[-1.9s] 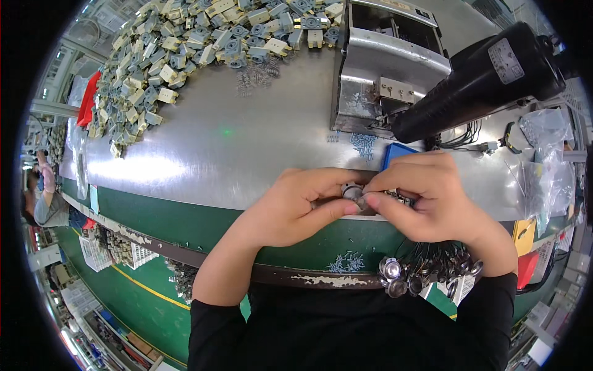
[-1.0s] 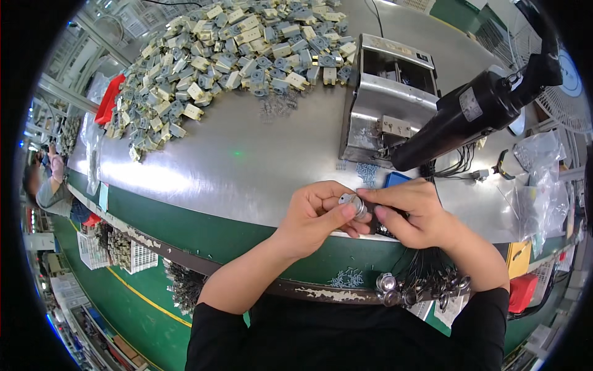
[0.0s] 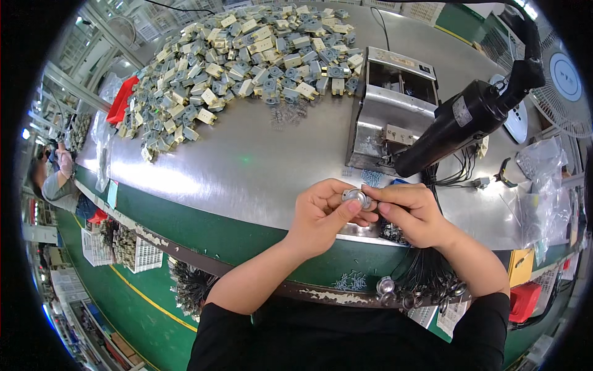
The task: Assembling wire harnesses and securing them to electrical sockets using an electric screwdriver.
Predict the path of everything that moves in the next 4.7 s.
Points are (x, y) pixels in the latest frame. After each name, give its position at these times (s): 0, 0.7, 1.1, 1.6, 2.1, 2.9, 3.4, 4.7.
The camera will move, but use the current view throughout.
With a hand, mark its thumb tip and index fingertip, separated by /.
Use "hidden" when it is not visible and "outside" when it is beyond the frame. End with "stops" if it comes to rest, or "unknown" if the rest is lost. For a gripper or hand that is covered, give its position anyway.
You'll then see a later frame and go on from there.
round metal capsule with black wire: (358, 199) (378, 227) (376, 225) (375, 224) (395, 212) (410, 205) (418, 199) (391, 193)
gray and cream socket block: (206, 116) (206, 116) (211, 117) (267, 174) (325, 205) (347, 219) (359, 218) (358, 217)
left hand: (351, 201)/(356, 191) (202, 134)/(205, 119) (208, 126)/(210, 110) (261, 182)/(261, 163) (312, 219)/(320, 191) (340, 227)/(355, 210) (355, 229)/(360, 213) (357, 214)/(361, 203)
right hand: (382, 211)/(363, 190) (407, 231)/(405, 217) (409, 222)/(408, 214) (414, 220)/(409, 212) (415, 215)/(405, 206) (419, 211)/(405, 198) (419, 207)/(404, 199) (408, 206)/(396, 214)

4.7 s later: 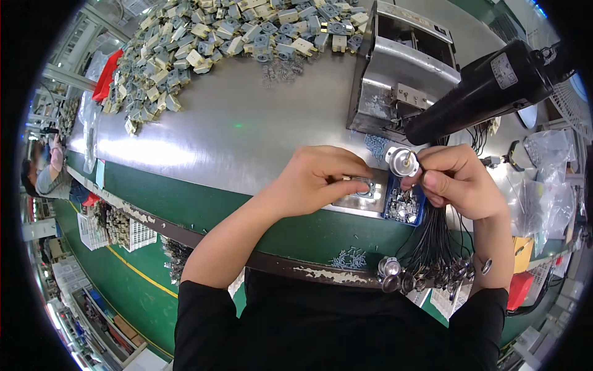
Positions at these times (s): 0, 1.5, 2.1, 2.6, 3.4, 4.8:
black electric screwdriver: (482, 91) (482, 91) (482, 91) (482, 91) (482, 91) (491, 62)
round metal capsule with black wire: (403, 162) (362, 189) stops
left hand: (360, 184)/(366, 172) (363, 201)/(371, 178) (365, 201)/(369, 182) (366, 202)/(368, 181) (366, 202)/(371, 177) (366, 203)/(371, 184)
right hand: (423, 179)/(407, 187) (403, 204)/(384, 186) (407, 196)/(391, 181) (395, 183)/(384, 171) (387, 185)/(379, 163) (564, 102)/(473, 9)

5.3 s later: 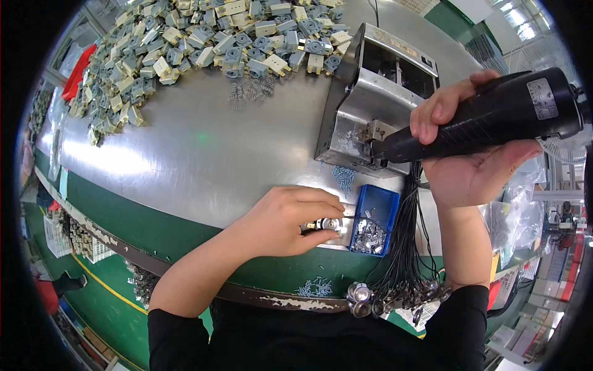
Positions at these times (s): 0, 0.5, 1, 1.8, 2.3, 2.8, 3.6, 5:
black electric screwdriver: (482, 116) (459, 199) (458, 206) (455, 238) (495, 167) (486, 118) (489, 118) (439, 179)
right hand: (549, 162)/(464, 56) (530, 263)/(435, 106) (519, 285)/(437, 110) (498, 303)/(416, 166) (566, 233)/(509, 80) (553, 160)/(481, 60) (556, 158)/(476, 61) (496, 264)/(368, 97)

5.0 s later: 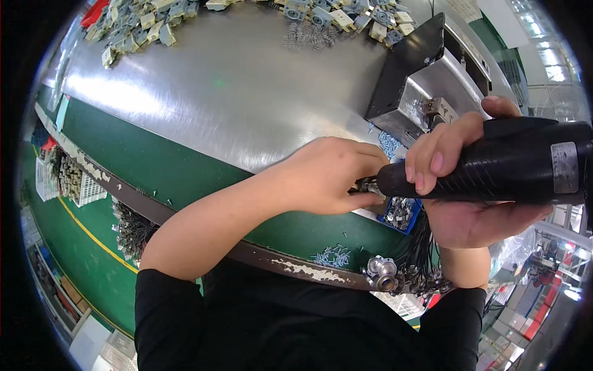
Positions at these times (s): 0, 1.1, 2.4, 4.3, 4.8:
black electric screwdriver: (491, 167) (515, 155) (519, 144) stops
round metal capsule with black wire: (367, 185) (374, 188) (382, 201) hidden hidden
gray and cream socket block: (360, 187) (366, 189) (370, 199) hidden hidden
pile of gray and cream socket blocks: (185, 7) (185, 7) (185, 7) outside outside
left hand: (376, 202)/(379, 177) (374, 203)/(386, 180) (379, 224)/(386, 187) (115, 21)/(108, 18) (118, 7)/(115, 4)
right hand: (560, 223)/(475, 75) (571, 227)/(519, 72) (402, 207)/(408, 194) unknown

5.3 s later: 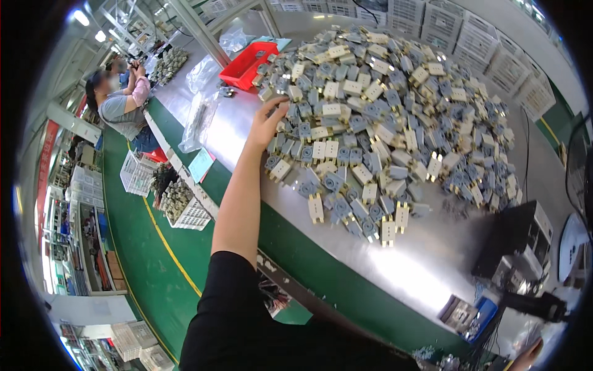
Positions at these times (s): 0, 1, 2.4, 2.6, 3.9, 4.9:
pile of gray and cream socket blocks: (380, 125) (434, 165) stops
round metal capsule with black wire: hidden hidden (468, 326) (465, 315) (460, 335) (467, 323)
left hand: (286, 110)/(286, 102) (427, 295)/(440, 281) (466, 330)/(476, 318) (467, 323)/(469, 312) (449, 352)/(461, 331) (456, 319)/(467, 320)
right hand: (539, 339)/(539, 341) (504, 344)/(508, 335) (475, 327)/(476, 325) (476, 316)/(474, 315) (467, 338)/(472, 335) (472, 331)/(475, 324)

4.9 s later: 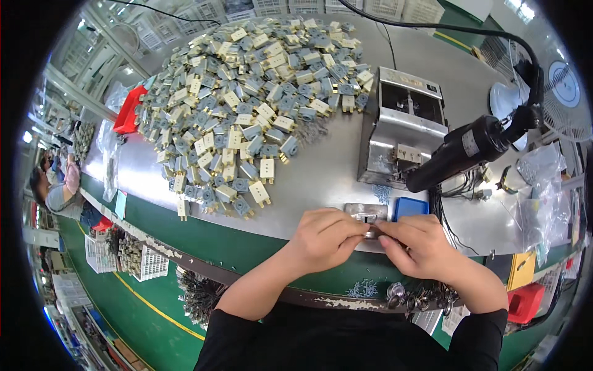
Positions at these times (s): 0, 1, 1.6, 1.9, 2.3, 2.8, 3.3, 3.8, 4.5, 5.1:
round metal capsule with black wire: (369, 231) (369, 221) (370, 221) (375, 229) (390, 244) (381, 246) (378, 244) (407, 223) (390, 240) (388, 216)
gray and cream socket block: (289, 147) (289, 147) (289, 147) (289, 147) (292, 146) (319, 209) (330, 197) (370, 224) (367, 219) (367, 219)
left hand: (357, 233)/(365, 227) (372, 229)/(374, 219) (373, 230)/(373, 218) (373, 231)/(375, 219) (292, 159)/(286, 143) (317, 217)/(311, 200) (329, 207)/(331, 167) (369, 235)/(372, 212) (342, 150)/(338, 140) (344, 183)/(350, 179)
right hand: (385, 239)/(379, 228) (394, 237)/(377, 213) (392, 231)/(378, 214) (395, 237)/(382, 220) (418, 237)/(416, 224) (422, 233)/(420, 226) (426, 229)/(415, 224) (424, 222)/(412, 211) (415, 243)/(409, 235) (409, 229)/(403, 220)

